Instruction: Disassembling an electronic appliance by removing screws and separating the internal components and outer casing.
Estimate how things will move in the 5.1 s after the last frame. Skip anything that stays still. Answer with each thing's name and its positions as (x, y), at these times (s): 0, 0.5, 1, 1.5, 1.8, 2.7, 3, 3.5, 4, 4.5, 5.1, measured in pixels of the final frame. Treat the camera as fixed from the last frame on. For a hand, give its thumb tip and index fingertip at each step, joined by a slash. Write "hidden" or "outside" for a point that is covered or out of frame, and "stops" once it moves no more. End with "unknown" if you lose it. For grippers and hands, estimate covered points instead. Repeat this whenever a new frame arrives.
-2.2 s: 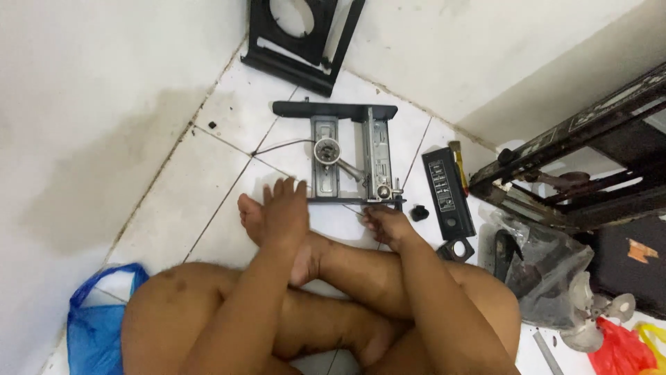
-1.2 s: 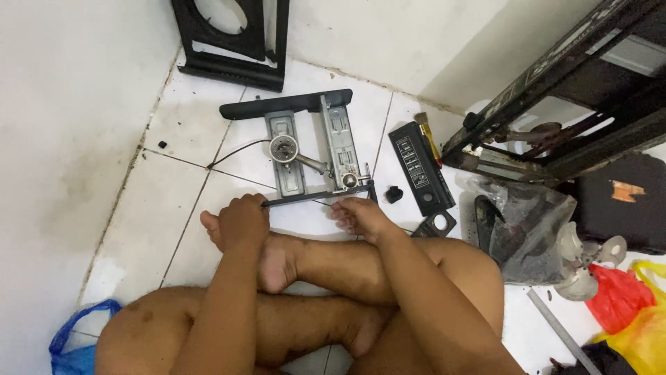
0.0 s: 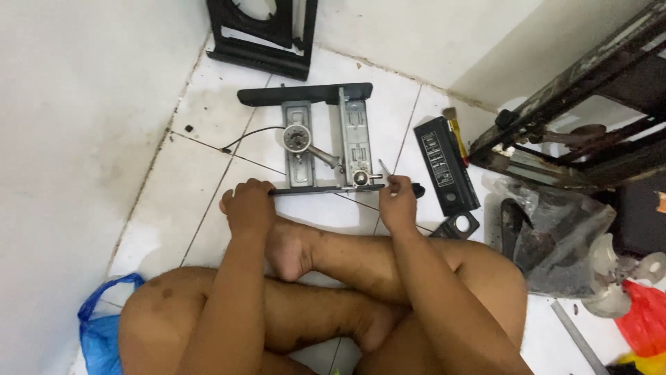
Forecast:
portable gas stove chassis with burner: (319, 141) (321, 142) (319, 140) (318, 139) (316, 142) (320, 142) (327, 148) (324, 148) (324, 147) (324, 147) (332, 154)
left hand: (260, 203)/(270, 192) (268, 194)/(271, 186) (269, 194)/(272, 186) (266, 191)/(273, 182) (261, 194)/(267, 187) (264, 194)/(270, 187) (270, 197)/(276, 192) (271, 199)/(274, 194) (244, 231)/(226, 200) (290, 180)/(283, 162) (333, 107)/(347, 101)
right hand: (387, 188)/(389, 181) (376, 185)/(377, 184) (372, 186)/(377, 186) (385, 186)/(380, 184) (381, 191)/(376, 188) (380, 190)/(380, 192) (361, 177)/(369, 154) (326, 170)/(351, 144) (324, 170)/(349, 144) (327, 170)/(352, 144) (327, 180)/(349, 151)

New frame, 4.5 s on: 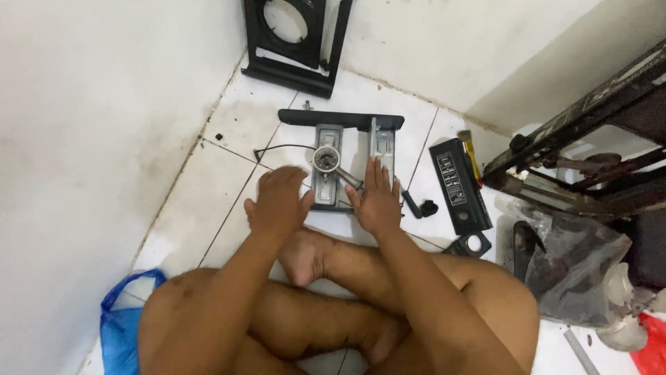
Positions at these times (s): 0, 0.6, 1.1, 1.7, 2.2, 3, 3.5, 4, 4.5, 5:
black vented cover panel with label: (460, 186) (460, 186) (460, 186) (460, 186) (460, 186) (460, 186) (453, 182) (469, 169) (474, 160) (445, 167)
left hand: (312, 192)/(306, 174) (357, 125)/(370, 120) (364, 125)/(370, 122) (363, 122)/(368, 120) (362, 121)/(370, 119) (363, 127)/(367, 112) (278, 239)/(272, 221) (285, 219)/(283, 208) (287, 218)/(289, 208) (291, 221)/(291, 213)
right hand: (347, 185)/(373, 161) (347, 195)/(369, 168) (347, 193)/(369, 167) (348, 191)/(370, 165) (351, 189)/(372, 163) (353, 188)/(373, 163) (452, 199)/(476, 172) (456, 197)/(489, 177) (492, 186)/(482, 163) (457, 189)/(458, 169)

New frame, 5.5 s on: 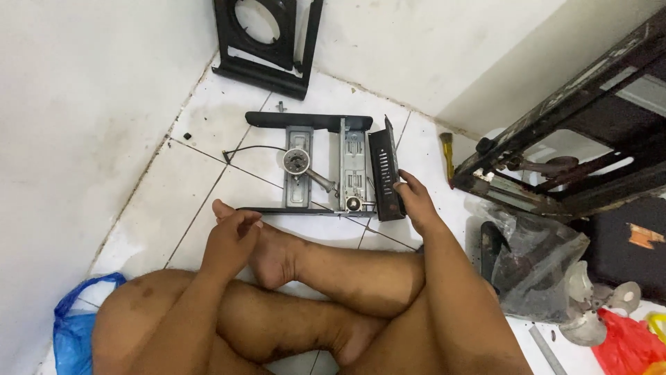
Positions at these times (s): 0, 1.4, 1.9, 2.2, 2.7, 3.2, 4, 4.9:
left hand: (258, 225)/(259, 218) (261, 228)/(261, 221) (312, 230)/(310, 216) (344, 219)/(345, 199) (337, 215)/(332, 198) (338, 215)/(332, 203) stops

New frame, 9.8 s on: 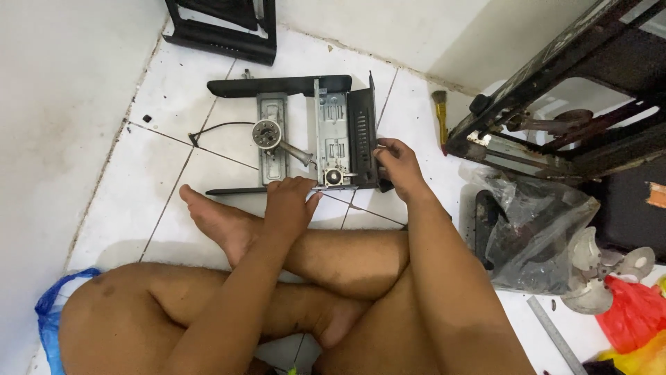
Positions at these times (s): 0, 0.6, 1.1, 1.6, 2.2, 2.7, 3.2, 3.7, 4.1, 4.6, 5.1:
black vented cover panel with label: (364, 134) (362, 135) (361, 134) (362, 133) (337, 135) (356, 132) (357, 134) (357, 132) (353, 130) (357, 133) (358, 133)
right hand: (373, 150)/(377, 142) (372, 151)/(377, 142) (367, 152)/(374, 143) (364, 153)/(375, 139) (333, 164)/(358, 148) (350, 158)/(360, 149) (367, 156)/(360, 150) (370, 152)/(360, 147) (368, 148)/(354, 145) (368, 156)/(359, 150) (363, 161)/(358, 152)

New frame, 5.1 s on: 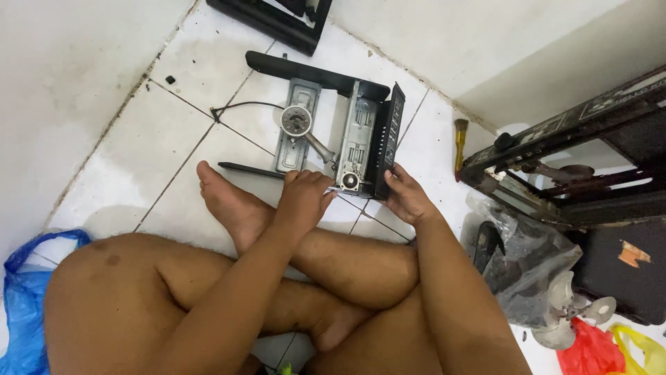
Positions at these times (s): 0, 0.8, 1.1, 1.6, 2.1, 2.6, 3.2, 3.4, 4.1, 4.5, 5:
black vented cover panel with label: (387, 142) (377, 137) (367, 136) (365, 137) (364, 139) (364, 139) stops
left hand: (332, 193)/(334, 184) (334, 193)/(335, 183) (333, 194)/(335, 184) (334, 194)/(337, 168) (334, 196)/(344, 169) (335, 194)/(340, 168) (339, 195)/(341, 165) (337, 195)/(340, 165) (131, 109)/(128, 95) (142, 96)/(141, 88) (139, 85)/(135, 88)
right hand: (388, 170)/(381, 160) (370, 165)/(376, 156) (363, 165)/(376, 154) (361, 167)/(377, 155) (358, 170)/(376, 156) (360, 166)/(377, 155) (362, 163)/(376, 156) (361, 162)/(376, 157) (389, 154)/(396, 151) (416, 168)/(423, 165) (408, 182)/(422, 176)

